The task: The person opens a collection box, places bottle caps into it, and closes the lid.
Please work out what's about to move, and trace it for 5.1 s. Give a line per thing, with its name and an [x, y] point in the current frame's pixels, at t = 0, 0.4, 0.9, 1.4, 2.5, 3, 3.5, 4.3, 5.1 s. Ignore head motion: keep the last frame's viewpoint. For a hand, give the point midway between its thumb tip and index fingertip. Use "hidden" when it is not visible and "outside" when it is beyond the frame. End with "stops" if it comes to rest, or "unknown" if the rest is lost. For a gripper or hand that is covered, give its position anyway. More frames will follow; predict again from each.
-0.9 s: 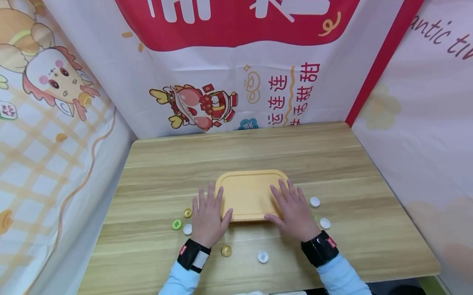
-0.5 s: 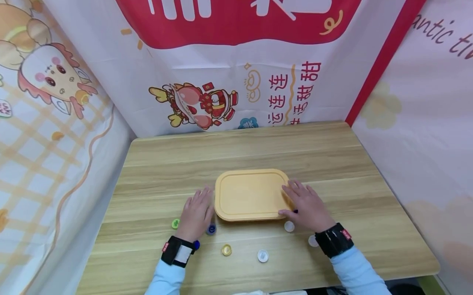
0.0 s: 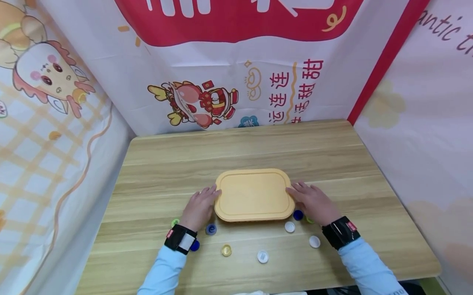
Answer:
yellow box lid: [253, 194] [254, 195] [254, 197] [254, 197] [250, 149] [246, 151] [248, 155] [248, 160] [246, 160]
left hand: [213, 197] [214, 199] [214, 202] [213, 202] [207, 149] [209, 147] [214, 157] [215, 170] [205, 173]
right hand: [286, 197] [285, 197] [286, 199] [287, 200] [286, 144] [276, 139] [275, 147] [272, 157] [286, 151]

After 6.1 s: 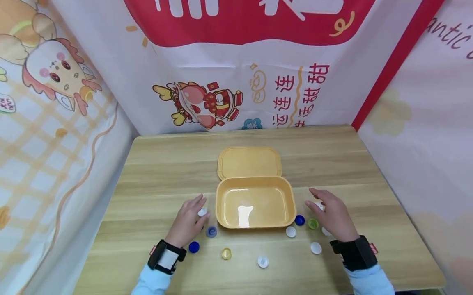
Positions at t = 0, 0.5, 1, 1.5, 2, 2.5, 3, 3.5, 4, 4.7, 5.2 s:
white bottle cap: [202, 211] [202, 211] [203, 210] [204, 208] [217, 193] [235, 189] [239, 191] hidden hidden [232, 197] [232, 197]
left hand: [205, 206] [202, 209] [203, 208] [203, 207] [216, 193] [232, 189] [235, 189] [231, 193] [231, 193] [219, 211] [217, 228]
right hand: [303, 196] [305, 203] [304, 205] [304, 205] [304, 205] [306, 205] [305, 203] [303, 203] [306, 205] [313, 202] [310, 204]

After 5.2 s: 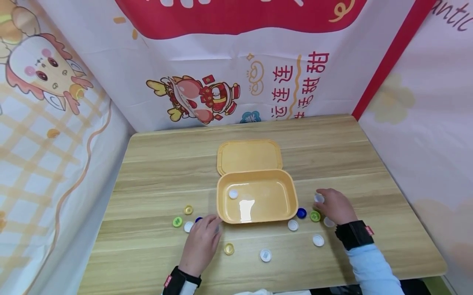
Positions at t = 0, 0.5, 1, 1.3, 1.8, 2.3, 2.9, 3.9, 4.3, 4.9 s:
white bottle cap: [319, 197] [319, 199] [319, 197] [316, 187] [278, 180] [251, 186] [242, 192] [247, 192] stops
left hand: [218, 226] [221, 234] [213, 233] [209, 232] [201, 231] [195, 233] [187, 233] [191, 224] [194, 224] [192, 217]
right hand: [311, 198] [310, 201] [311, 197] [306, 187] [270, 182] [247, 188] [240, 191] [252, 188] [283, 198] [313, 205]

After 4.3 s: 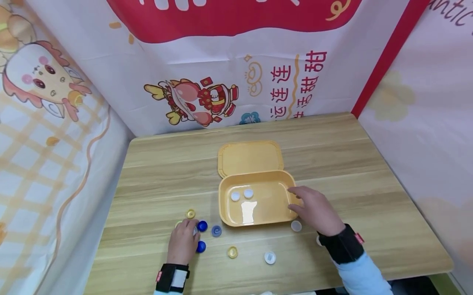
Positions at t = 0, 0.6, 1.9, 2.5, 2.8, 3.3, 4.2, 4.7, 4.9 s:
white bottle cap: [195, 230] [192, 223] [240, 206] [242, 209] [243, 211] [241, 211] [236, 212] stops
left hand: [196, 227] [193, 220] [239, 205] [240, 209] [240, 210] [238, 210] [229, 205] [215, 219] [211, 222]
right hand: [284, 198] [316, 205] [321, 209] [321, 210] [322, 210] [319, 212] [312, 213] [310, 214] [309, 215]

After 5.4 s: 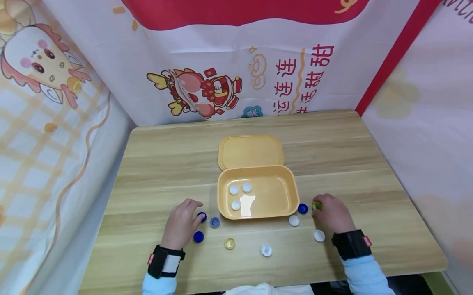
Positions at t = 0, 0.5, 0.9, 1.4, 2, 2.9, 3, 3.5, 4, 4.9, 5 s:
green bottle cap: [317, 205] [297, 179] [272, 178] [260, 180] [260, 182] stops
dark blue bottle cap: [202, 217] [202, 217] [202, 217] [202, 217] [202, 217] [201, 216] [202, 216] [202, 213] [206, 205] [243, 196] [245, 195]
left hand: [200, 210] [199, 210] [199, 208] [201, 207] [200, 211] [203, 214] [203, 215] [204, 213] [208, 205] [241, 195] [243, 195]
right hand: [309, 205] [288, 181] [266, 181] [260, 184] [255, 182] [254, 182] [255, 181] [267, 178] [286, 188] [311, 193] [311, 193]

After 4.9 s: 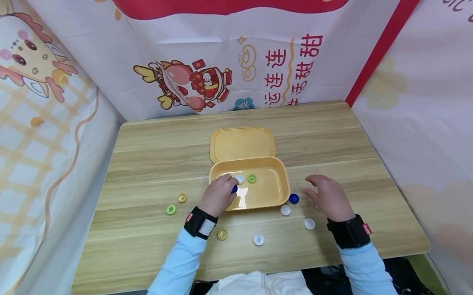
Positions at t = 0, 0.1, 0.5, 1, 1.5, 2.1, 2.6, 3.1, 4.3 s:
dark blue bottle cap: [234, 189] [237, 188] [243, 188] [244, 194] [244, 194] [238, 195] stops
left hand: [233, 189] [235, 188] [240, 186] [240, 192] [239, 192] [239, 189] [231, 197] [223, 208] [196, 213]
right hand: [301, 184] [301, 184] [301, 184] [299, 184] [300, 186] [302, 188] [302, 190] [309, 191] [310, 204]

